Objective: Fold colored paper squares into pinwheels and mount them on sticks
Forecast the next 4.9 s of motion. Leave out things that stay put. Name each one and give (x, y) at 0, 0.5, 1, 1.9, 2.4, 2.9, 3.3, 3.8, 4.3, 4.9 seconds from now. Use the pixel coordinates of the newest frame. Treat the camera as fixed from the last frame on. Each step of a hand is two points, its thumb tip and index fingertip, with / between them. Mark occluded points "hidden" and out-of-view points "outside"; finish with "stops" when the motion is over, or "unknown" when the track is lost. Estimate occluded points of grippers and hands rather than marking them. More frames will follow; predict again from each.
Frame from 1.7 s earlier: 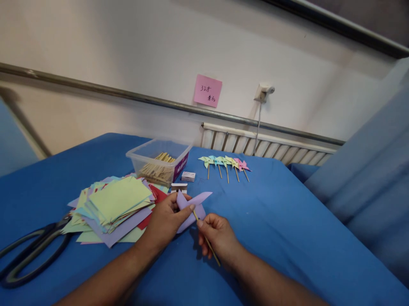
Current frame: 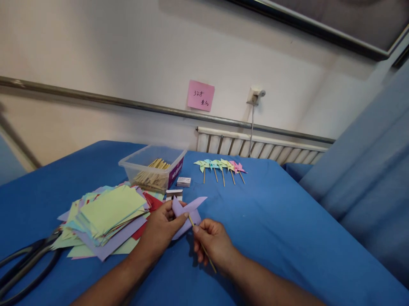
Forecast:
purple paper pinwheel on a stick: (188, 212) (188, 212) (189, 212) (187, 210) (186, 208) (187, 207) (188, 206) (190, 205) (188, 205) (196, 203)
right hand: (192, 223)/(196, 235) (191, 222)/(195, 235) (191, 222)/(196, 235) (192, 227)/(199, 233) (191, 227)/(200, 233) (192, 224)/(200, 232) (193, 225)/(200, 233) (197, 221)/(202, 231) (196, 222)/(201, 232) (202, 217)/(202, 229)

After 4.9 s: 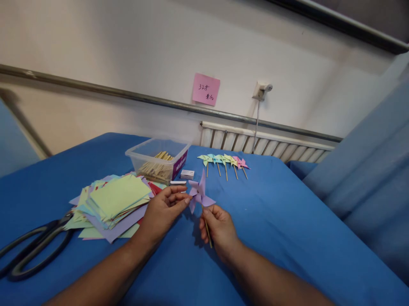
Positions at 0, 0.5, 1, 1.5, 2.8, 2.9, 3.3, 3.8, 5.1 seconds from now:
purple paper pinwheel on a stick: (199, 194) (196, 195) (191, 199) (190, 199) (187, 194) (187, 194) (187, 195) (184, 191) (251, 159)
left hand: (193, 199)/(187, 190) (191, 195)/(190, 191) (192, 197)/(192, 200) (192, 197)/(190, 198) (189, 197)/(186, 196) (189, 196)/(186, 196) (188, 194)/(186, 194) (185, 192)/(182, 192) (195, 203)/(194, 204)
right hand: (204, 206)/(204, 219) (201, 208)/(200, 220) (198, 212)/(197, 222) (194, 215)/(195, 224) (188, 227)/(191, 231) (188, 226)/(192, 231) (190, 225)/(192, 230) (186, 226)/(193, 230) (254, 174)/(253, 177)

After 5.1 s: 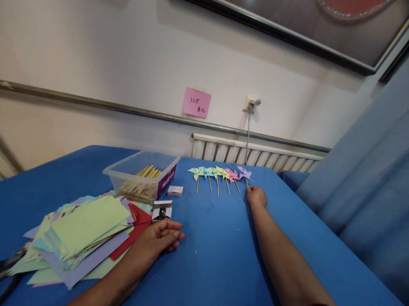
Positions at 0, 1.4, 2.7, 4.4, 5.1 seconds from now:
yellow-green paper square with slits: (91, 223) (91, 223) (105, 220) (108, 204) (195, 227)
left hand: (183, 229)/(182, 229) (186, 234)/(185, 233) (115, 225)/(109, 224) (99, 203)/(93, 197) (192, 225)/(180, 235)
right hand: (248, 188)/(248, 192) (246, 189)/(248, 193) (208, 219)/(209, 223) (197, 224)/(198, 230) (195, 226)/(194, 218)

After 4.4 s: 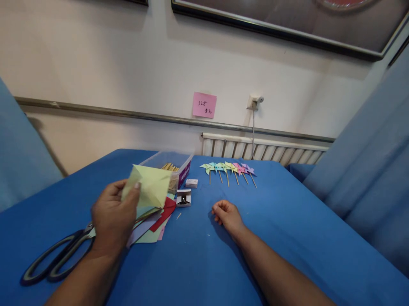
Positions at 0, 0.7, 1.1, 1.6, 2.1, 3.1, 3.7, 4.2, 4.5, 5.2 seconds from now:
yellow-green paper square with slits: (148, 186) (211, 204) (212, 203) (212, 201) (209, 203) (209, 206) (207, 210) (207, 221) (204, 217) (197, 206)
left hand: (143, 186)/(137, 182) (208, 204)/(199, 212) (208, 204)/(199, 213) (206, 202)/(204, 210) (206, 202)/(205, 208) (207, 204)/(208, 203) (199, 197)/(203, 202) (211, 212)/(213, 215) (207, 207)/(208, 207) (196, 199)/(202, 197)
right hand: (212, 204)/(213, 210) (211, 204)/(209, 200) (212, 204)/(209, 201) (214, 203)/(212, 199) (213, 204)/(210, 201) (216, 201)/(213, 204) (214, 205)/(219, 210) (211, 214)/(218, 214) (213, 211)/(214, 205) (202, 229)/(199, 218)

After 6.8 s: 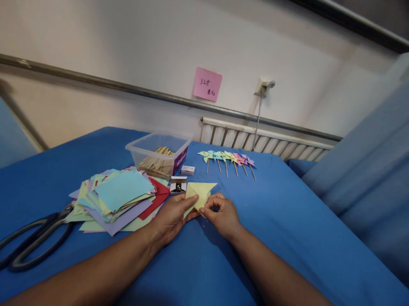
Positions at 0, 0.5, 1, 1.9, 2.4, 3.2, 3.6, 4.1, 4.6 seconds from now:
yellow-green paper square with slits: (198, 197) (200, 199) (201, 200) (202, 201) (204, 204) (208, 201) (207, 201) (202, 200) (197, 196)
left hand: (202, 196)/(204, 194) (204, 198)/(206, 196) (206, 203)/(204, 197) (205, 201)/(204, 195) (206, 201)/(206, 196) (208, 204)/(208, 199) (208, 202)/(207, 197) (203, 196)/(203, 193) (202, 195)/(202, 190)
right hand: (201, 209)/(205, 214) (202, 209)/(207, 213) (203, 208)/(207, 213) (205, 204)/(211, 207) (212, 196)/(214, 191) (209, 198)/(206, 193) (208, 198)/(206, 193) (213, 195)/(218, 191) (205, 206)/(202, 210)

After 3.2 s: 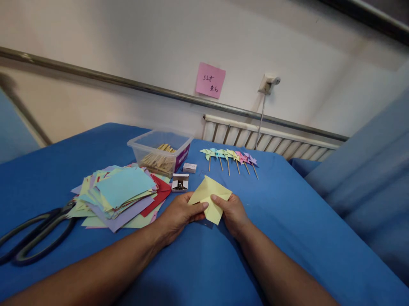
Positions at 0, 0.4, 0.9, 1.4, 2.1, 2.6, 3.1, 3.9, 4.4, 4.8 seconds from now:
yellow-green paper square with slits: (210, 199) (209, 199) (204, 198) (199, 193) (201, 196) (201, 196) (204, 199) (207, 205) stops
left hand: (210, 202)/(210, 197) (210, 200)/(209, 195) (205, 194)/(205, 191) (204, 193)/(204, 187) (207, 196)/(207, 193) (209, 199)/(208, 193) (207, 200)/(208, 194) (208, 204)/(207, 200) (209, 203)/(210, 205) (207, 201)/(210, 200)
right hand: (211, 197)/(208, 191) (210, 196)/(207, 191) (215, 193)/(220, 190) (206, 204)/(204, 208) (210, 203)/(211, 210) (211, 202)/(211, 209) (212, 197)/(219, 186) (206, 201)/(213, 196) (209, 197)/(215, 193) (210, 198)/(214, 193)

